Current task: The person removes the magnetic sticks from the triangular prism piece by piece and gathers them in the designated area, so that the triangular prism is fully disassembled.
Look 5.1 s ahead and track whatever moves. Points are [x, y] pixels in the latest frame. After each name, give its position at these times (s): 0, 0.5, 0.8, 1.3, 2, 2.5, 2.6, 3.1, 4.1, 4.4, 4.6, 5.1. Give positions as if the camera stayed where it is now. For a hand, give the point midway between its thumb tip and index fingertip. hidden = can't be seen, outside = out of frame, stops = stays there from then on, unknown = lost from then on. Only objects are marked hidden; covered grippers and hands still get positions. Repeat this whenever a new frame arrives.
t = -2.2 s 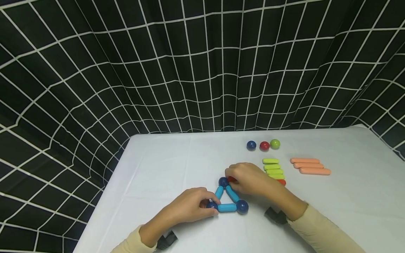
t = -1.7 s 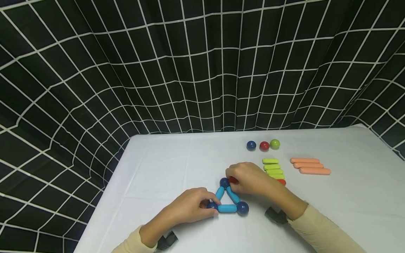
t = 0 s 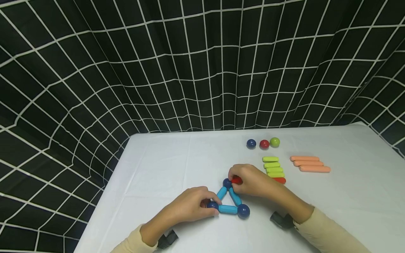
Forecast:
red magnetic stick: [237, 181] [236, 174] [243, 175] [270, 183] [283, 191] [282, 192] [281, 191] [276, 187] stops
right hand: [234, 184] [233, 178] [241, 177] [269, 187] [282, 196] [285, 196] [284, 195] [282, 190] [242, 209] [240, 210] [240, 212] [242, 215]

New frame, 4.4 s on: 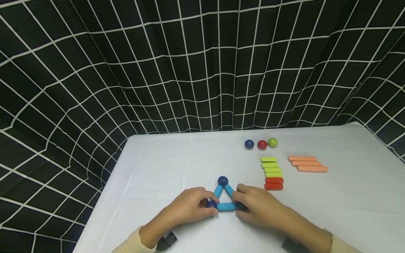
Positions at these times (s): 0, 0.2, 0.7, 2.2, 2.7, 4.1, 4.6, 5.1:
dark blue ball: [241, 206] [241, 208] [242, 211] [251, 154] [242, 139] hidden [239, 144] [239, 144]
dark blue ball: [223, 181] [223, 181] [223, 181] [223, 181] [223, 181] [223, 181] [220, 184] [209, 190]
dark blue ball: [211, 205] [211, 206] [212, 206] [212, 206] [212, 205] [212, 206] [216, 211] [217, 222]
light blue magnetic stick: [230, 192] [230, 192] [230, 192] [230, 192] [230, 192] [230, 192] [232, 195] [220, 194]
light blue magnetic stick: [227, 207] [227, 207] [227, 207] [227, 207] [227, 207] [227, 207] [232, 216] [231, 216]
light blue magnetic stick: [218, 192] [218, 192] [218, 192] [218, 192] [218, 192] [218, 192] [219, 196] [213, 206]
left hand: [223, 210] [222, 210] [222, 210] [222, 210] [223, 210] [223, 210] [226, 211] [215, 191]
right hand: [238, 210] [238, 212] [240, 215] [253, 159] [244, 141] [228, 152] [232, 192] [221, 197]

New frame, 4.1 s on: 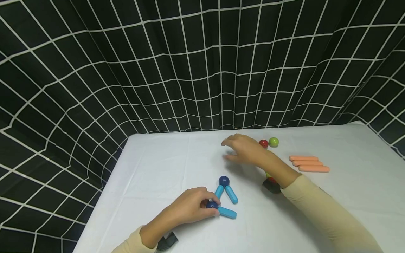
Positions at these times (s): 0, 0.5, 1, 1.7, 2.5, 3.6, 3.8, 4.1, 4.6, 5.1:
dark blue ball: [224, 181] [220, 185] [210, 191] stops
dark blue ball: [212, 206] [216, 211] [217, 222] stops
light blue magnetic stick: [232, 195] [232, 196] [220, 194] [219, 194] [227, 190] [261, 183] [270, 185] [277, 193] stops
light blue magnetic stick: [219, 192] [219, 197] [214, 206] stops
left hand: [223, 210] [227, 212] [215, 191] stops
right hand: [229, 152] [233, 192] [222, 197] [219, 198] [226, 193] [264, 186] [273, 189] [278, 197] [280, 196] [276, 193]

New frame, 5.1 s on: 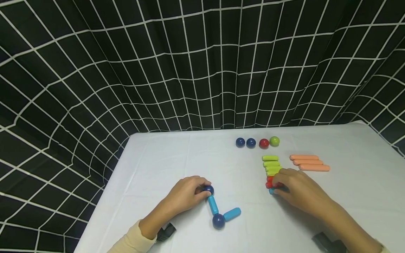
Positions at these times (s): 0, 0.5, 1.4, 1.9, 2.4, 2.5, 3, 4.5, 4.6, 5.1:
light blue magnetic stick: [232, 214] [232, 214] [229, 217] [228, 218] [234, 216] [236, 215] [241, 207] [277, 198] stops
left hand: [215, 189] [215, 190] [224, 222] stops
right hand: [277, 192] [245, 205] [227, 221] [227, 223] [234, 221] [236, 220] [243, 209] [284, 202] [284, 201] [272, 196]

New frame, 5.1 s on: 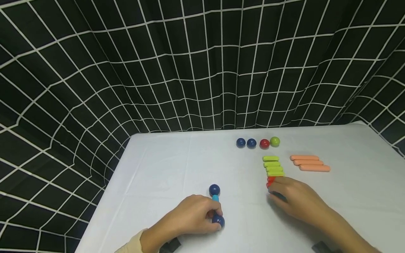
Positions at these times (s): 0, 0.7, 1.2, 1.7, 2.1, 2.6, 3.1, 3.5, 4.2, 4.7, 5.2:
dark blue ball: [215, 190] [224, 194] [228, 202] [228, 203] [228, 203] [228, 204] [231, 203] [238, 172] [237, 146] [232, 141] [230, 143]
dark blue ball: [218, 221] [206, 217] [202, 204] stops
light blue magnetic stick: [216, 200] [216, 204] [214, 204] stops
left hand: [224, 224] [212, 219] [213, 208] stops
right hand: [273, 197] [226, 199] [228, 204] [228, 206] [228, 206] [230, 205] [230, 204] [240, 176] [240, 147] [234, 142] [233, 143]

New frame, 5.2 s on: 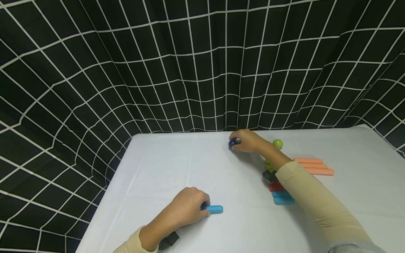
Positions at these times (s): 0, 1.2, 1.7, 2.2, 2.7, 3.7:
right hand: [235, 144] [231, 148] [217, 210] [218, 212] [218, 213] unknown

